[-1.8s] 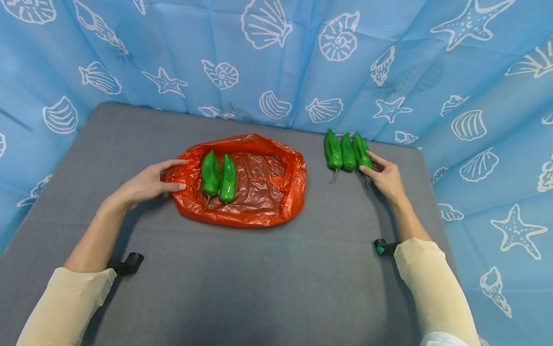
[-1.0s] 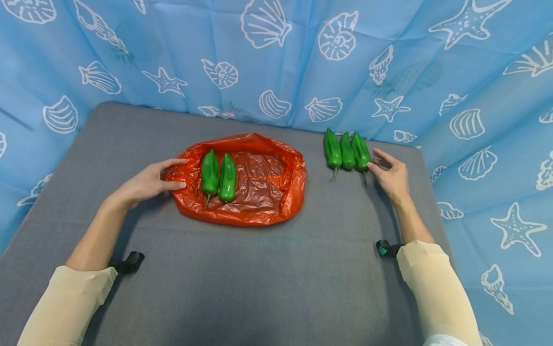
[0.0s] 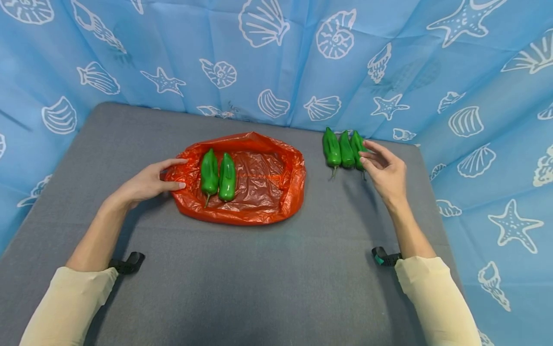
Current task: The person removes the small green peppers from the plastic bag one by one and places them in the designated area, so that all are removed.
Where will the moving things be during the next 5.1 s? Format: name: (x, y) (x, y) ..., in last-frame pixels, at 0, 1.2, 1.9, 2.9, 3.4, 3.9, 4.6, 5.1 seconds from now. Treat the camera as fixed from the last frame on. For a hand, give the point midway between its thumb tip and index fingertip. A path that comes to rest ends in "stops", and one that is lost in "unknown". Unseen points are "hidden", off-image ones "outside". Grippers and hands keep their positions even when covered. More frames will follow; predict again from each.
right hand: (369, 151) (323, 158) (294, 161) (271, 173) (258, 176) (249, 179) (239, 181) (233, 184)

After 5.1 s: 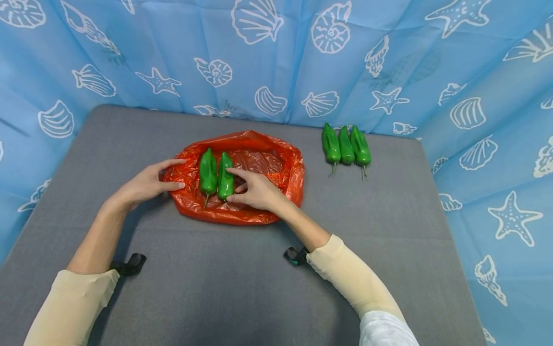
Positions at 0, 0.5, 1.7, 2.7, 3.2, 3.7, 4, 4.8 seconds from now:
small green pepper: (226, 178) (226, 178) (227, 178) (238, 173) (244, 171) (252, 169) (261, 170) (281, 175)
right hand: (232, 183) (227, 184) (228, 183) (240, 180) (247, 178) (256, 177) (264, 178) (285, 183)

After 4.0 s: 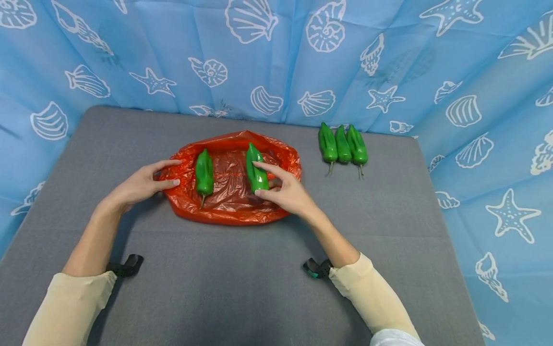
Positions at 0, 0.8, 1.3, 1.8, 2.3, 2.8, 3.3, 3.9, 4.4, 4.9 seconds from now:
small green pepper: (257, 170) (277, 175) (291, 178) (309, 182) (322, 185) (335, 187) (339, 188) (337, 184) stops
right hand: (260, 178) (281, 183) (295, 187) (315, 191) (327, 192) (339, 192) (342, 191) (342, 189) (343, 188) (346, 187)

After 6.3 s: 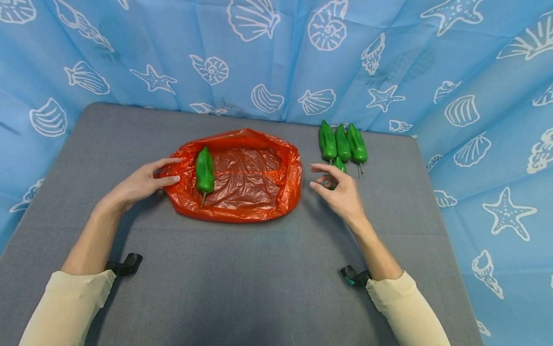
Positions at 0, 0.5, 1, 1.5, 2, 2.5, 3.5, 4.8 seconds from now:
right hand: (317, 176) (301, 176) (284, 174) (272, 173) (260, 170) (247, 169) (229, 170) (203, 174)

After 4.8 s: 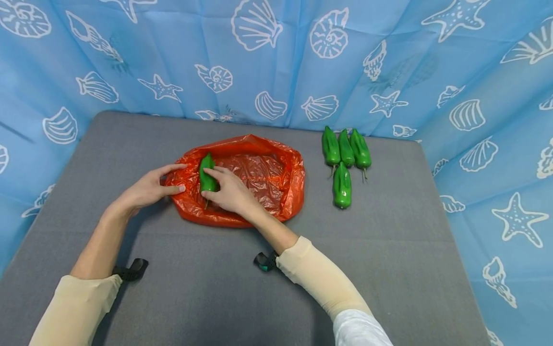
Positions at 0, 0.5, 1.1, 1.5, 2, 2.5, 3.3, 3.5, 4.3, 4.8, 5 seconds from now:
small green pepper: (207, 176) (206, 175) (208, 173) (210, 173) (216, 171) (223, 165) (240, 165) (244, 164) (261, 167) (272, 170) (278, 171)
right hand: (208, 179) (206, 181) (211, 177) (215, 177) (222, 174) (229, 170) (246, 169) (250, 168) (268, 172) (277, 175) (284, 177)

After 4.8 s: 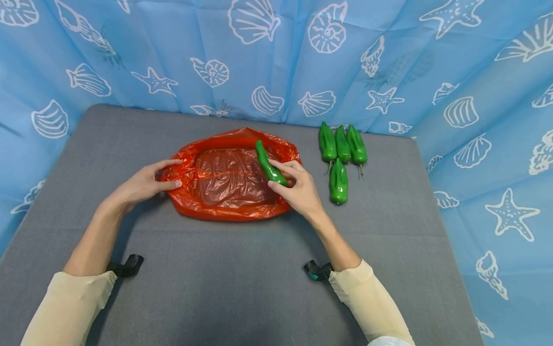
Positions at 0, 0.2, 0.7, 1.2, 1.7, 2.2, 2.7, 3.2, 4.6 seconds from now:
small green pepper: (269, 166) (275, 168) (287, 169) (308, 169) (327, 171) (339, 175) (354, 179) (360, 182) (355, 185)
right hand: (274, 171) (281, 173) (293, 175) (315, 174) (333, 176) (345, 178) (358, 182) (364, 185) (359, 187)

